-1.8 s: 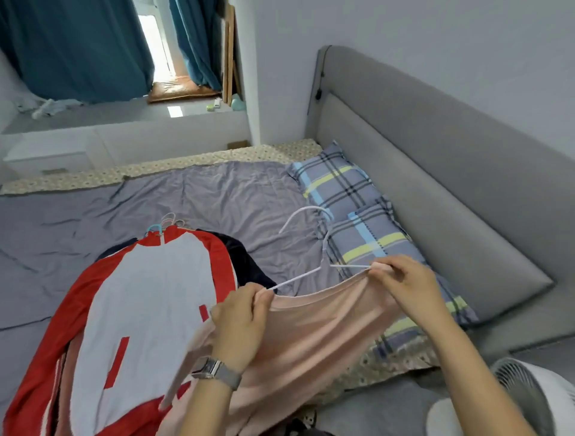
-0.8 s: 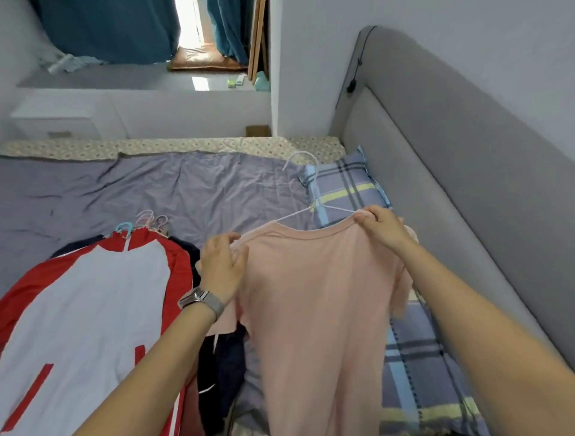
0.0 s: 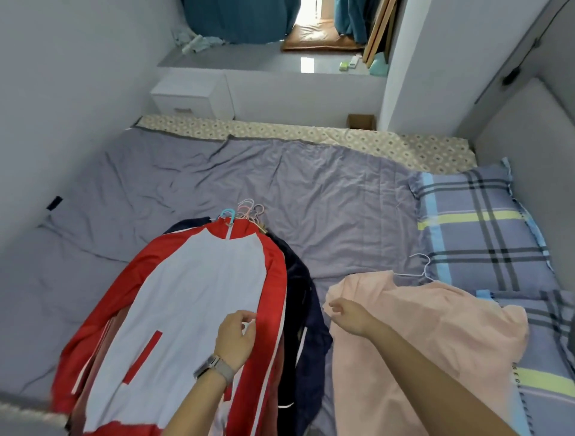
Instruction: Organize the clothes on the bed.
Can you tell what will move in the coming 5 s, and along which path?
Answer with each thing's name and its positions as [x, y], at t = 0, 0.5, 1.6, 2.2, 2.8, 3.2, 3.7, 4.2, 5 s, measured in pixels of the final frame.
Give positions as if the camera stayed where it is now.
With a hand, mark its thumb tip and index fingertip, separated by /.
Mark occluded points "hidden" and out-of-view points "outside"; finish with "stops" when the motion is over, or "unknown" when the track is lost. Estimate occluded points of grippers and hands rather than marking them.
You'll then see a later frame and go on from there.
red and white jacket on light blue hanger: [189, 319] [204, 316] [195, 329] [227, 394] outside outside outside outside [400, 369]
left hand: [253, 323]/[258, 319] [167, 296]/[172, 292] [130, 269]/[136, 257] [195, 374]/[204, 366] outside outside unknown
right hand: [331, 315]/[331, 304] [259, 267]/[278, 249] [211, 264]/[227, 274] [295, 388]/[298, 353] outside outside unknown

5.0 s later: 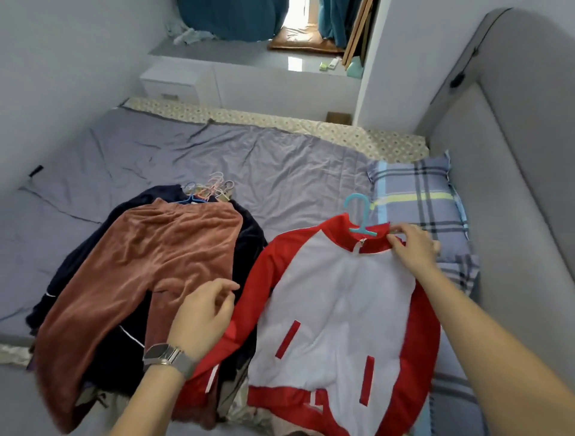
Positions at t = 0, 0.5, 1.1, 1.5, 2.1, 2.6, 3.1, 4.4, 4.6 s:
rust fleece pants on blue hanger: [153, 274] [153, 274] [153, 274] [185, 275] [143, 254] [134, 337] outside outside outside
left hand: [231, 298]/[241, 290] [180, 267]/[187, 262] [149, 217]/[154, 211] [161, 214]/[155, 216] [79, 201]/[90, 207] outside/[24, 331] outside outside outside
right hand: [384, 237]/[387, 231] [250, 265]/[247, 254] [201, 236]/[206, 229] [213, 244]/[217, 234] [187, 224]/[208, 207] [197, 310]/[214, 284] [191, 414]/[213, 409] outside outside

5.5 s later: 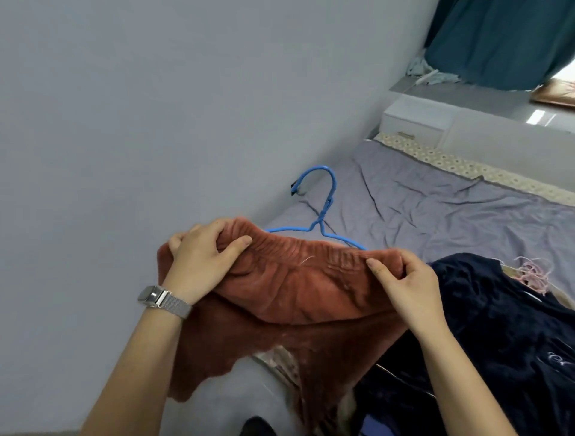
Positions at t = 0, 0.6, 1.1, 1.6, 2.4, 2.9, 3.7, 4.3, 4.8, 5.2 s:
rust fleece pants on blue hanger: [292, 310] [318, 241] [324, 265] stops
navy velvet top on peach hanger: [503, 342] [503, 342] [503, 342] [503, 342] [503, 342] [503, 342] [514, 380] outside outside outside
left hand: [251, 235]/[243, 226] [306, 153]/[308, 143] [299, 218]/[303, 214] [379, 283]/[383, 276] [518, 370]/[515, 355] outside [553, 375]/[548, 354] outside/[563, 342] outside outside
right hand: [367, 260]/[372, 261] [372, 177]/[378, 181] [363, 238]/[371, 225] [455, 350]/[468, 336] outside outside outside outside outside outside

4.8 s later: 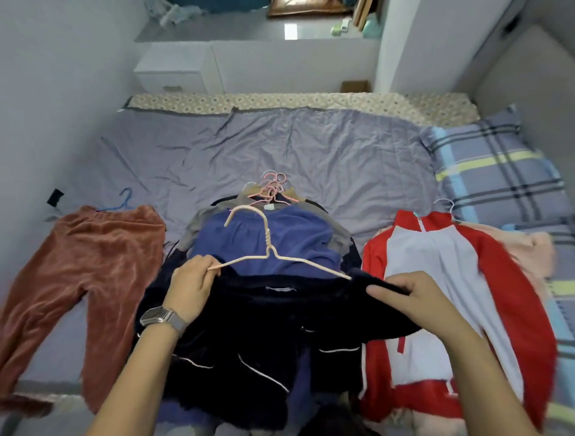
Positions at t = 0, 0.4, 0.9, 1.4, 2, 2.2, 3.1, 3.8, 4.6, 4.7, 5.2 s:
navy velvet top on peach hanger: [270, 328] [231, 394] outside outside outside [498, 425] [428, 316] [436, 298] stops
blue pants on pink hanger: [265, 243] [265, 243] [265, 243] [265, 243] [265, 243] [265, 243] [265, 243] [265, 243] [271, 294] [274, 294] [267, 292]
left hand: [215, 265]/[217, 275] outside outside outside outside outside/[541, 385] [427, 315]/[425, 299] [250, 271]/[251, 263] [235, 216]/[230, 206] [237, 217]/[237, 217] [221, 235]/[228, 236]
right hand: [367, 289]/[400, 304] outside/[353, 424] outside outside outside outside [487, 240]/[485, 224] [340, 262]/[340, 251] [326, 260]/[327, 247] [327, 262]/[327, 249] [330, 250]/[331, 227]

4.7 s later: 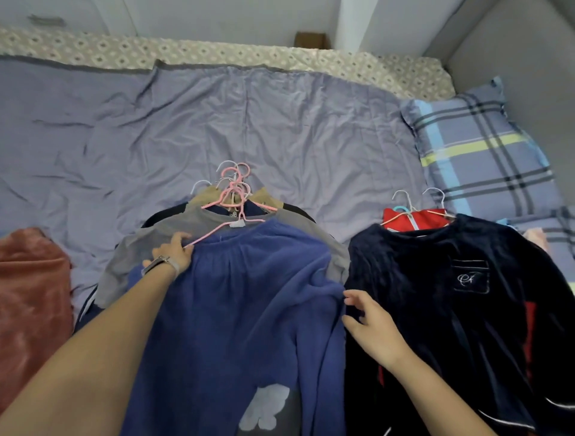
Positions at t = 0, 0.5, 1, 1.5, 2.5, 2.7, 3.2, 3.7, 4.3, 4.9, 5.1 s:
blue pants on pink hanger: [247, 319] [253, 362] outside hidden hidden hidden hidden outside outside outside outside
left hand: [190, 244]/[189, 242] [180, 342]/[193, 329] unknown
right hand: [344, 320]/[340, 296] [375, 336]/[374, 297] outside unknown

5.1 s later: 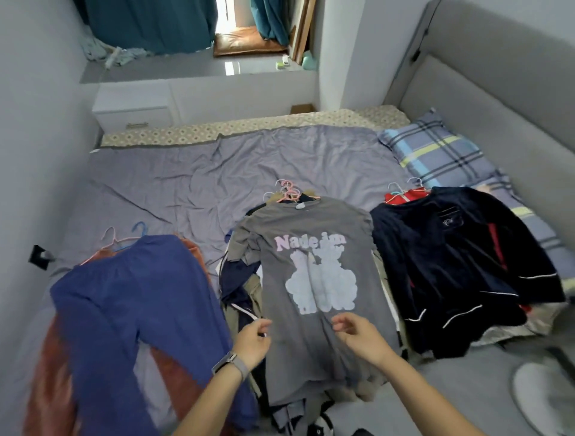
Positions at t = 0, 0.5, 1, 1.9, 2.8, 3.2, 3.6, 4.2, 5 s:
gray printed T-shirt on pink hanger: [316, 288] [316, 288] [316, 288] [311, 294] [346, 285] [345, 368] [380, 424] [569, 412] [563, 301]
left hand: [265, 337]/[272, 323] [286, 316]/[290, 307] [323, 243]/[320, 239] [304, 243]/[304, 237] [323, 224]/[321, 233] [342, 407]/[342, 407] outside outside outside
right hand: [340, 335]/[331, 327] [372, 326]/[365, 319] [395, 225]/[387, 227] [319, 206]/[323, 201] [397, 201]/[393, 199] [438, 290]/[424, 293] [536, 372]/[517, 370] outside outside

